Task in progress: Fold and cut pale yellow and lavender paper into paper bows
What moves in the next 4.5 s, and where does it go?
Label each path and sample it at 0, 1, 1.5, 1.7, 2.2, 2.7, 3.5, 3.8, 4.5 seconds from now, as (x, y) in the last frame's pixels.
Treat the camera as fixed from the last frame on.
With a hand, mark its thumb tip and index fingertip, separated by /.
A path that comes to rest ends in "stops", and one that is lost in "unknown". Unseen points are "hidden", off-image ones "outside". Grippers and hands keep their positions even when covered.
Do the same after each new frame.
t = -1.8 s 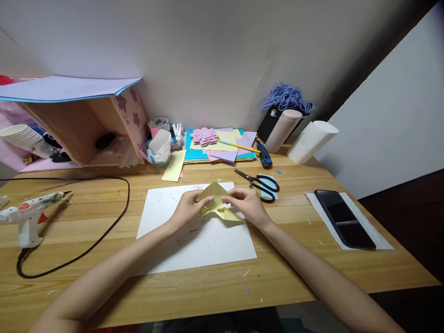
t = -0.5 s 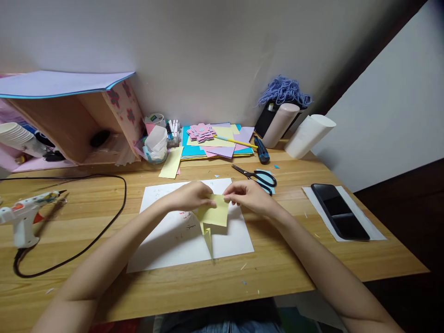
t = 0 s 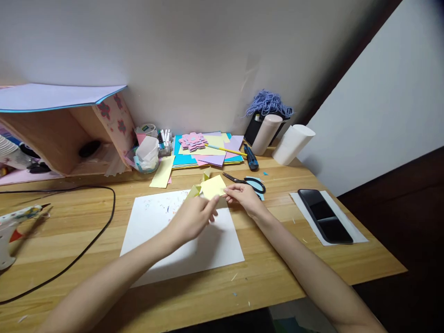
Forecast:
folded pale yellow paper bow: (210, 187) (217, 188) (214, 185) (214, 186) (216, 188) (210, 182) (193, 168) (189, 165) (195, 169)
black scissors: (247, 184) (247, 184) (247, 184) (247, 184) (247, 184) (241, 185) (247, 181) (235, 195) (220, 211)
left hand: (218, 192)/(215, 212) (216, 190)/(216, 197) (210, 191)/(211, 197) (211, 190)/(211, 195) (212, 188)/(210, 197) (211, 185)/(207, 193) (194, 170)/(193, 171) (190, 167)/(190, 171) (197, 170)/(196, 174)
right hand: (222, 190)/(224, 192) (220, 191)/(226, 196) (222, 187)/(222, 190) (223, 187)/(222, 190) (224, 186)/(224, 189) (243, 182)/(240, 181) (240, 178)/(245, 182) (243, 180)/(223, 200) (224, 204)/(213, 224)

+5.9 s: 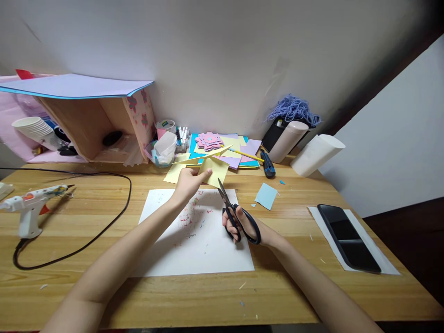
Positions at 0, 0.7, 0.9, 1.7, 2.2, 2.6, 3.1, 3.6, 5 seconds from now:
folded pale yellow paper bow: (212, 169) (212, 169) (212, 169) (213, 168) (216, 169) (216, 170) (219, 172) (221, 174) (221, 179)
right hand: (239, 208)/(225, 226) (231, 213)/(229, 223) (229, 213)/(230, 223) (232, 212)/(228, 223) (230, 211)/(228, 222) (232, 209)/(228, 222) (228, 209)/(228, 221) (232, 207)/(226, 221) (227, 209)/(228, 222)

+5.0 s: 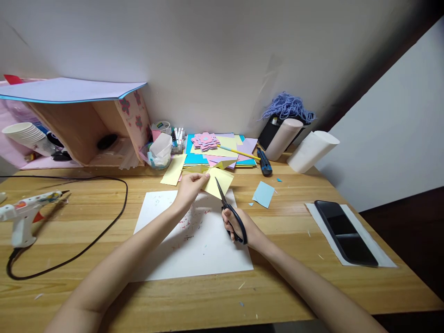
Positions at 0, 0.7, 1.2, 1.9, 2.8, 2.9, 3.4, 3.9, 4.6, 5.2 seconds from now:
folded pale yellow paper bow: (218, 179) (219, 181) (221, 183) (221, 184) (221, 185) (221, 185) (221, 185) (221, 185) (216, 176) (227, 188)
black scissors: (230, 213) (230, 212) (230, 211) (231, 211) (232, 211) (232, 211) (232, 211) (232, 211) (263, 190) (267, 190)
left hand: (212, 174)/(211, 181) (215, 177)/(213, 183) (218, 178)/(214, 185) (220, 180)/(214, 187) (219, 183)/(213, 188) (219, 182)/(212, 188) (222, 184)/(213, 189) (222, 183)/(214, 189) (212, 174)/(210, 178) (222, 189)/(223, 191)
right hand: (224, 209)/(226, 222) (223, 209)/(225, 220) (224, 208)/(224, 220) (224, 207)/(224, 218) (227, 206)/(227, 220) (226, 206)/(227, 220) (229, 205)/(226, 218) (228, 206)/(225, 219) (262, 190)/(268, 195) (236, 193)/(231, 185)

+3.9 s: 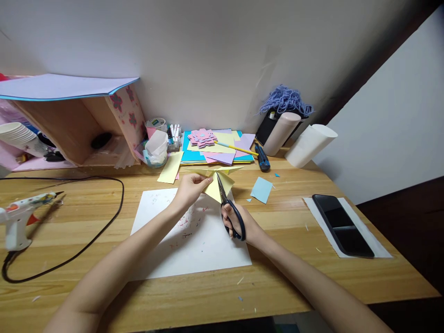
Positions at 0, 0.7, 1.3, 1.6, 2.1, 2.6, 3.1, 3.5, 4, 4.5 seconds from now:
folded pale yellow paper bow: (218, 182) (213, 173) (224, 185) (225, 189) (227, 191) (226, 183) (228, 188) (224, 189) (218, 194) (212, 195)
black scissors: (229, 208) (260, 186) (264, 186) stops
left hand: (218, 180)/(210, 186) (209, 172)/(206, 176) (218, 186)/(219, 188) (220, 186)/(219, 191) (220, 187)/(218, 191) (221, 186)/(221, 183) (222, 178)/(234, 187) (226, 190)/(225, 193) (219, 196)/(220, 195) (214, 195)/(216, 191)
right hand: (225, 203)/(223, 216) (259, 186)/(266, 191) (233, 189)/(228, 181) (233, 189)/(230, 186) (234, 190)/(233, 188) (242, 186)/(238, 186) (245, 192)/(234, 189) (239, 197)/(228, 197) (235, 204)/(224, 203) (229, 207)/(218, 207)

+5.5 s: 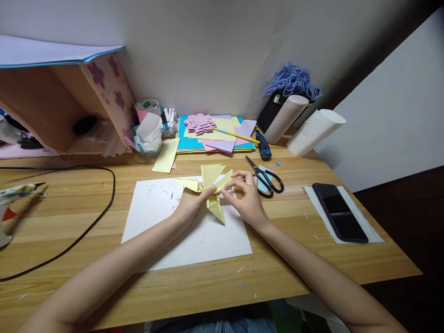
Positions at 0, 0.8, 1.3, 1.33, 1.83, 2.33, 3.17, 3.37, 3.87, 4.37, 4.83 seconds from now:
folded pale yellow paper bow: (212, 187) (215, 186) (213, 185) (213, 185) (211, 185) (215, 186) (218, 181) (217, 182) (226, 173) (215, 178) (211, 179)
left hand: (216, 187)/(215, 179) (221, 193)/(219, 182) (220, 191)/(219, 184) (220, 191)/(219, 185) (219, 192)/(217, 184) (219, 193)/(218, 183) (218, 193)/(213, 184) (217, 194)/(214, 183) (214, 180)/(210, 184) (216, 184)/(219, 186) (213, 184)/(215, 189)
right hand: (222, 190)/(225, 190) (223, 191)/(231, 195) (223, 188)/(234, 190) (224, 188)/(235, 189) (220, 191)/(233, 181) (225, 193)/(235, 178) (225, 191)/(232, 178) (228, 192)/(225, 180) (233, 179)/(230, 177) (225, 187)/(221, 186) (223, 193)/(218, 187)

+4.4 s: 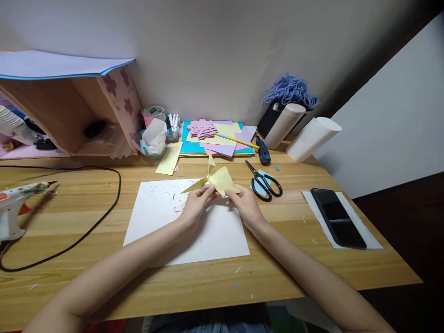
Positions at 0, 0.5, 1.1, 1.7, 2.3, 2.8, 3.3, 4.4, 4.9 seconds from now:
right hand: (224, 189)/(220, 188) (222, 195)/(217, 189) (223, 190)/(224, 194) (225, 195)/(227, 196) (224, 195)/(227, 194) (221, 195)/(224, 197) (221, 194)/(219, 191) (225, 196)/(218, 193) (222, 202)/(211, 199)

